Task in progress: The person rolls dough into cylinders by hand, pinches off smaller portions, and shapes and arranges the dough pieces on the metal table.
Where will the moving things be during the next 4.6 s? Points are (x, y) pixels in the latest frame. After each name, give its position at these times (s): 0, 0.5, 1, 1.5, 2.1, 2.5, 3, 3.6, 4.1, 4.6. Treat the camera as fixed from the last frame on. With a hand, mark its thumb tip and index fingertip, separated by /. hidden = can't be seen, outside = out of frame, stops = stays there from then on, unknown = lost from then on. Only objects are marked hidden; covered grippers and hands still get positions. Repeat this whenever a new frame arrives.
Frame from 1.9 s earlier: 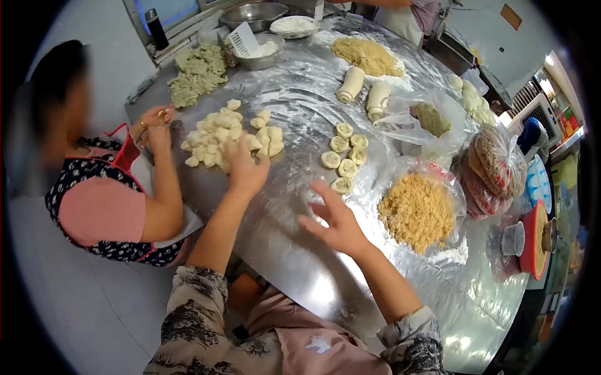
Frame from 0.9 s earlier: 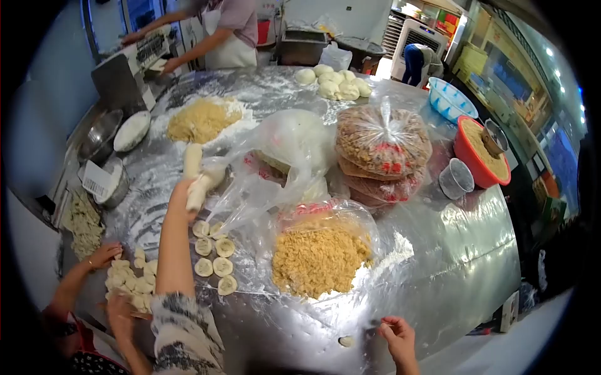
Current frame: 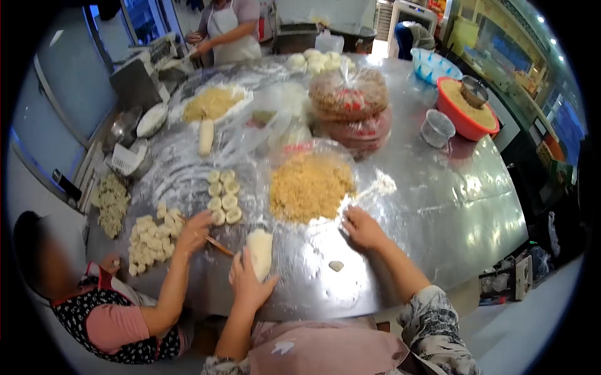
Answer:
rolled white dough log: (256, 258) (245, 255) (244, 255) (301, 254) (322, 248) (336, 257) (329, 258) (326, 259) (315, 267) (307, 271)
tiny dough scrap: (335, 266) (334, 264) hidden hidden (408, 243) stops
left hand: (273, 278)/(243, 248) (273, 258)/(246, 235) (263, 255)/(246, 233) (317, 259)/(315, 232) (325, 261)/(316, 236) (321, 272)/(310, 247) (307, 271)/(291, 254) (307, 269)/(292, 252) (302, 265)/(293, 238) (311, 281)/(298, 259)
right hand: (343, 226)/(348, 211) (326, 244)/(341, 220) (288, 294)/(286, 268) (398, 246)/(398, 238) (328, 266)/(323, 233) (346, 267)/(351, 250) (337, 266)/(347, 251) (338, 266)/(350, 247) (338, 258)/(343, 236) (315, 283)/(326, 262)

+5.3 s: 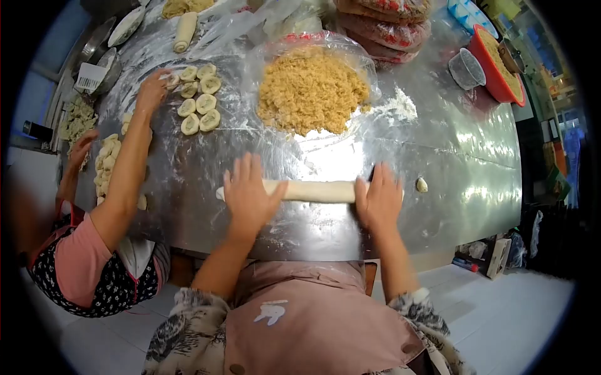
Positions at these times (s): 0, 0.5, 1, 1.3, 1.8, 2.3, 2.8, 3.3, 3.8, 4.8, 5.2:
rolled white dough log: (312, 191) (310, 222) (309, 199) (314, 198) (310, 220) (316, 216) (314, 183) (310, 183) (306, 214) (311, 187) (310, 206)
left hand: (279, 184)/(255, 155) (266, 235)/(258, 208) (263, 217)/(260, 187) (285, 189)/(269, 157) (327, 234)/(320, 203) (305, 232)/(298, 202) (287, 158)/(257, 132) (271, 155)/(241, 133) (274, 211)/(256, 180) (279, 159)/(245, 134) (273, 203)/(246, 172)
right hand: (357, 183)/(381, 165) (364, 238)/(379, 217) (368, 224)/(375, 200) (357, 184)/(378, 169) (339, 233)/(357, 208) (352, 236)/(369, 215) (368, 161)/(388, 146) (378, 146)/(394, 145) (369, 202)/(388, 185) (327, 154)/(357, 135) (341, 207)/(364, 184)

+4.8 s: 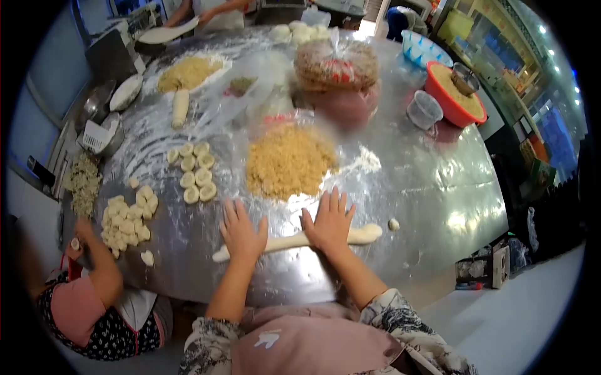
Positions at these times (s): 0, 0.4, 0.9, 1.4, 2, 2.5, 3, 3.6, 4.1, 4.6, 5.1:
rolled white dough log: (296, 241) (297, 256) (302, 271) (302, 237) (297, 244) (281, 216) (292, 244) (302, 248) (295, 243) stops
left hand: (267, 220)/(238, 202) (266, 257)/(241, 233) (256, 280)/(243, 260) (262, 262)/(252, 245) (265, 278)/(250, 254) (249, 234)/(238, 223) (301, 258)/(292, 233) (316, 262)/(296, 249) (299, 253)/(286, 240) (285, 262)/(272, 241) (281, 251)/(268, 225)
right hand: (305, 212)/(328, 194) (324, 254)/(341, 232) (340, 279)/(351, 257) (350, 168)/(362, 154) (267, 265)/(271, 242) (320, 218)/(330, 204) (320, 218)/(322, 209) (323, 257)/(334, 245) (310, 256)/(321, 241) (326, 258)/(334, 238) (319, 247)/(325, 222)

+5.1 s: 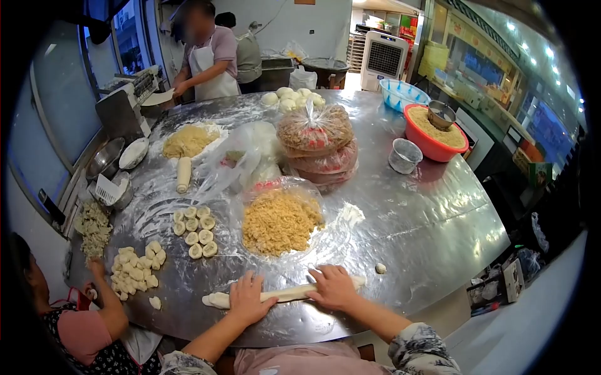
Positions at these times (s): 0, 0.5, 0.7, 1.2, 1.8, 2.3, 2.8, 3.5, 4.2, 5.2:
rolled white dough log: (286, 294) (283, 315) (279, 294) (281, 305) (285, 314) (289, 318) (282, 296) (278, 298) (285, 302) (288, 302)
left hand: (274, 298)/(261, 276) (276, 330)/(261, 309) (266, 285)/(242, 269) (252, 305)/(232, 288) (241, 312)/(218, 296) (242, 334)/(223, 316) (234, 302)/(216, 286) (232, 311)/(223, 295) (287, 301)/(276, 282) (303, 312)/(290, 300)
right hand: (307, 293)/(312, 272) (290, 321)/(299, 298) (285, 276)/(303, 256) (309, 298)/(321, 279) (334, 298)/(352, 278) (343, 317)/(355, 299) (337, 285)/(347, 269) (336, 287)/(342, 272) (290, 294)/(294, 274) (348, 302)/(352, 284)

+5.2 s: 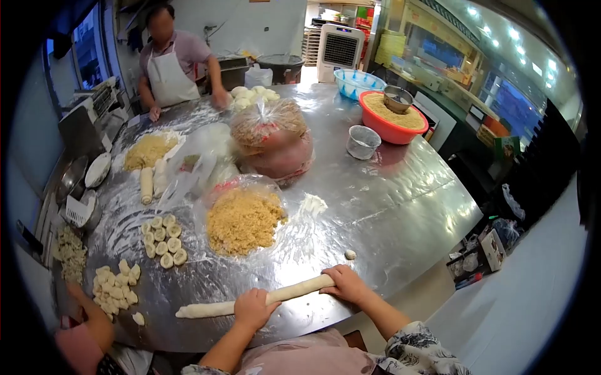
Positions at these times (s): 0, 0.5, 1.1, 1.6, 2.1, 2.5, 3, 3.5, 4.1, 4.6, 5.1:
rolled white dough log: (263, 299) (242, 322) (239, 323) (240, 324) (233, 327) (234, 328) (238, 326) (241, 323) (228, 326) stops
small torn dough portion: hidden hidden hidden hidden (299, 274) (299, 274) (299, 274) (299, 274) (268, 282) (157, 297) (157, 297)
small torn dough portion: hidden hidden hidden hidden hidden hidden (297, 290) (323, 269) (218, 279) (139, 274) hidden
left hand: (280, 307)/(266, 297) (291, 312)/(278, 289) (303, 300)/(298, 292) (308, 308)/(304, 303) (296, 301)/(280, 269) (293, 303)/(289, 292) (293, 306)/(292, 301) (307, 318)/(306, 293) (260, 324)/(253, 307) (241, 330)/(235, 321) (220, 331)/(207, 305)
right hand: (322, 292)/(324, 273) (296, 301)/(295, 286) (291, 288)/(294, 285) (299, 276)/(306, 276) (282, 300)/(282, 293) (279, 294)/(283, 293) (282, 287)/(292, 287) (329, 260)/(335, 251) (269, 289)/(276, 278) (209, 295)/(209, 277) (284, 331)/(277, 304)

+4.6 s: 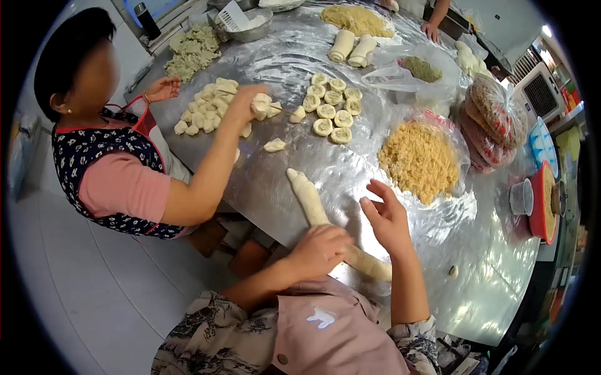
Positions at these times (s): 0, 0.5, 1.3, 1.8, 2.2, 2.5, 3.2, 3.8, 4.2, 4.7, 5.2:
rolled white dough log: (326, 234) (326, 236) (348, 239) (363, 207) (365, 207) (368, 212) (338, 58) (321, 39) stops
bunch of round filled dough pieces: (332, 107) (332, 107) (332, 107) (332, 107) (332, 107) (332, 107) (332, 107) (332, 107) (332, 107) (326, 117) (318, 175)
left hand: (346, 255)/(349, 241) (317, 235)/(334, 203) (336, 245)/(347, 219) (360, 217)/(348, 209) (358, 211)/(347, 200) (338, 203)/(333, 186) (281, 174)/(276, 162) (281, 179)/(278, 168) (296, 125)/(286, 106) (334, 99)/(331, 77) (325, 161)/(330, 133)
right hand: (362, 201)/(371, 182) (372, 287)/(394, 260) (388, 272)/(408, 253) (376, 237)/(382, 230) (344, 239)/(375, 214) (344, 242)/(369, 227) (322, 21)/(319, 32) (319, 103)/(323, 95) (359, 100)/(365, 97) (338, 88)/(344, 84) (333, 151)/(338, 143)

